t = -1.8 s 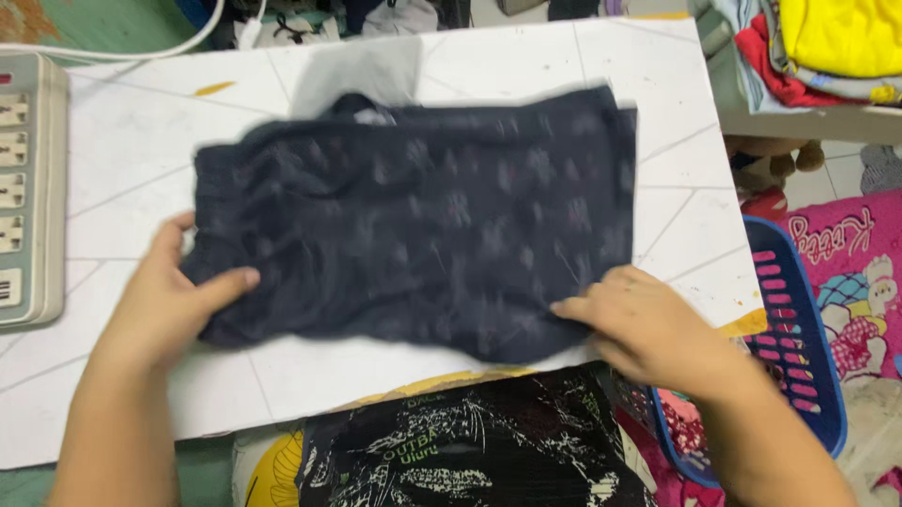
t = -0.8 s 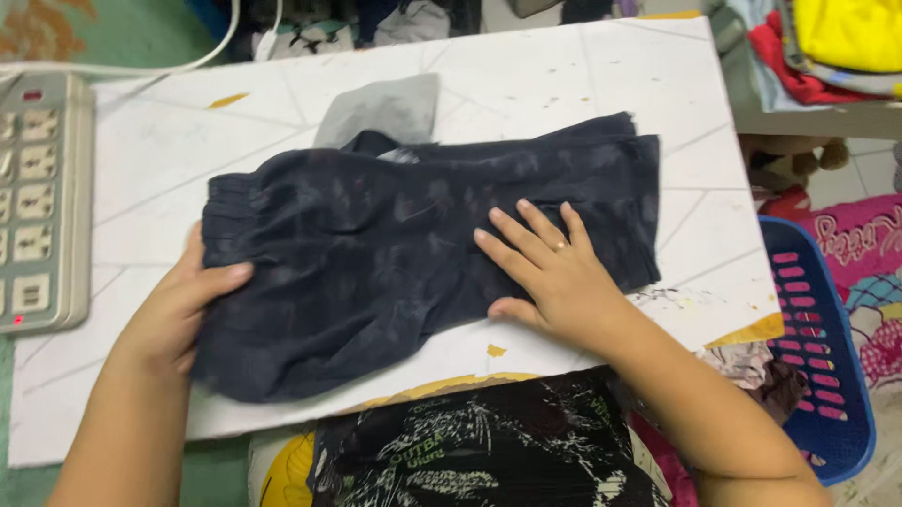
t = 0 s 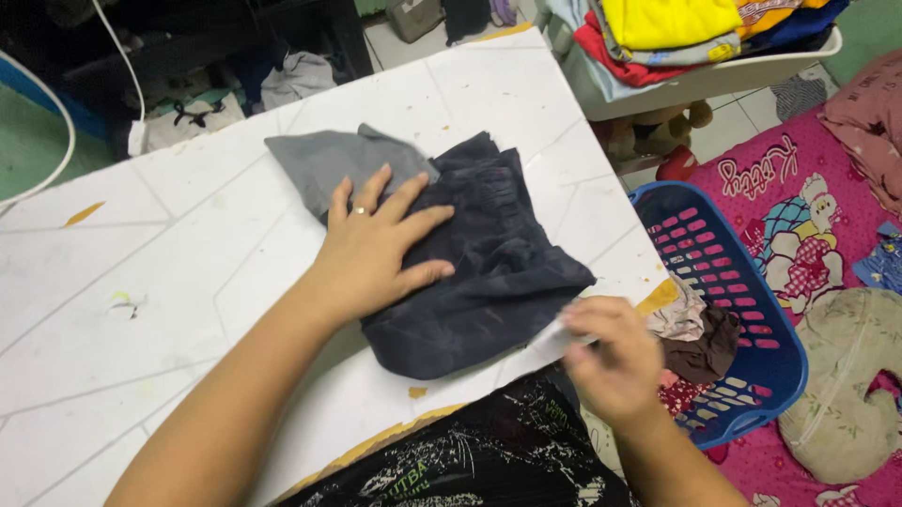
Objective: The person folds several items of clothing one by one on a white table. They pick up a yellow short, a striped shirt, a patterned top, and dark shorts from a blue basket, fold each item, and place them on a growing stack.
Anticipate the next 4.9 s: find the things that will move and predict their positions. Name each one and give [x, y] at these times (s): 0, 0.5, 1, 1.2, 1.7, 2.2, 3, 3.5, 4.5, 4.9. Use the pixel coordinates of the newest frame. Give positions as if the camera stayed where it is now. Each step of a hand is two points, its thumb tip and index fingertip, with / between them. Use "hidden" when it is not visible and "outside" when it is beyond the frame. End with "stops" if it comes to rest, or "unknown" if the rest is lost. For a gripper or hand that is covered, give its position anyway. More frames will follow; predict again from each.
dark navy patterned shorts: [472, 268] [479, 266] [477, 266] [478, 259] [451, 254] [444, 265] [429, 246] [437, 245] [457, 241] [455, 262]
left hand: [452, 271]/[450, 206] [448, 294]/[395, 238] [428, 258]/[397, 248] [395, 239]/[380, 240] [410, 375]/[406, 331] [325, 377]/[303, 350] [327, 322]/[305, 309] [347, 329]/[321, 315] [376, 282]/[400, 272] [420, 332]/[410, 291]
right hand: [561, 344]/[567, 315] [579, 238]/[565, 208] [547, 240]/[544, 197] [575, 213]/[563, 183] [548, 331]/[563, 283] [581, 310]/[580, 300] [388, 339]/[370, 325] [405, 330]/[393, 321] [398, 320]/[383, 304] [442, 215]/[440, 182]

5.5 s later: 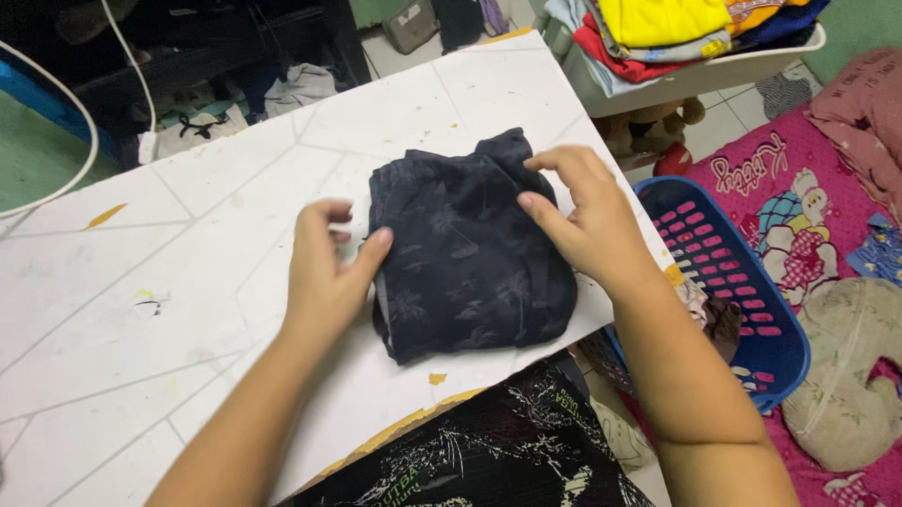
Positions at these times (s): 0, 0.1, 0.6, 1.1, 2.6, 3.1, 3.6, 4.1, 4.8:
dark navy patterned shorts: [472, 253] [470, 253] [386, 301] [381, 305] [739, 243] outside outside outside outside
left hand: [387, 235]/[350, 211] [396, 216]/[367, 204] [262, 324]/[222, 310] [351, 421]/[314, 386] [581, 174]/[579, 163] [708, 192]/[711, 151] [721, 194]/[738, 140] [715, 212]/[739, 156] [711, 214]/[736, 168]
right hand: [523, 204]/[529, 168] [515, 212]/[513, 175] [465, 263]/[446, 218] [502, 343]/[485, 305] [805, 303]/[827, 234] outside outside outside outside

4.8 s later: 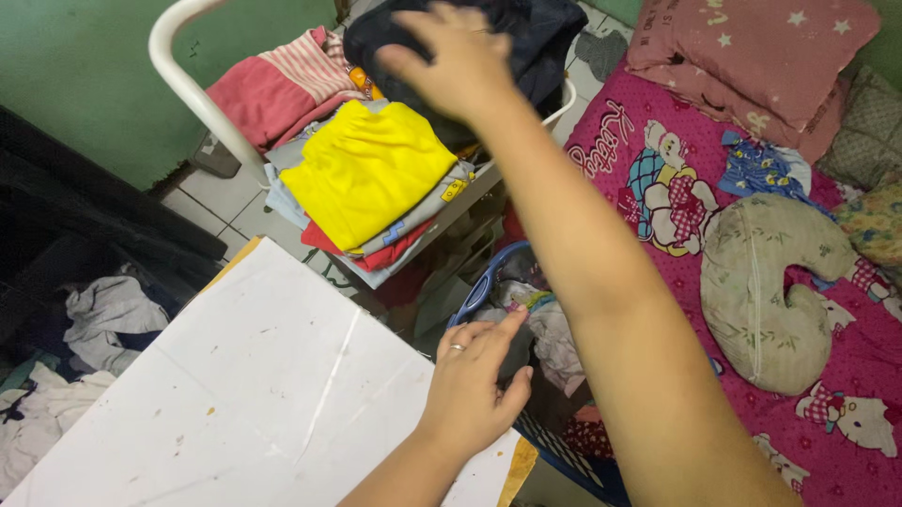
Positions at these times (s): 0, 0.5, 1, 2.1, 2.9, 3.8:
dark navy patterned shorts: [486, 59] [458, 70] hidden hidden hidden hidden
white and pink patterned garment: [557, 345] [557, 345] [557, 345] [592, 294] outside outside
left hand: [525, 376]/[521, 314] [529, 370]/[521, 340] [566, 396]/[571, 339] [556, 384]/[556, 320] outside outside
right hand: [388, 76]/[397, 36] [351, 273]/[332, 182] [615, 335]/[603, 322] [620, 341]/[611, 310] outside outside

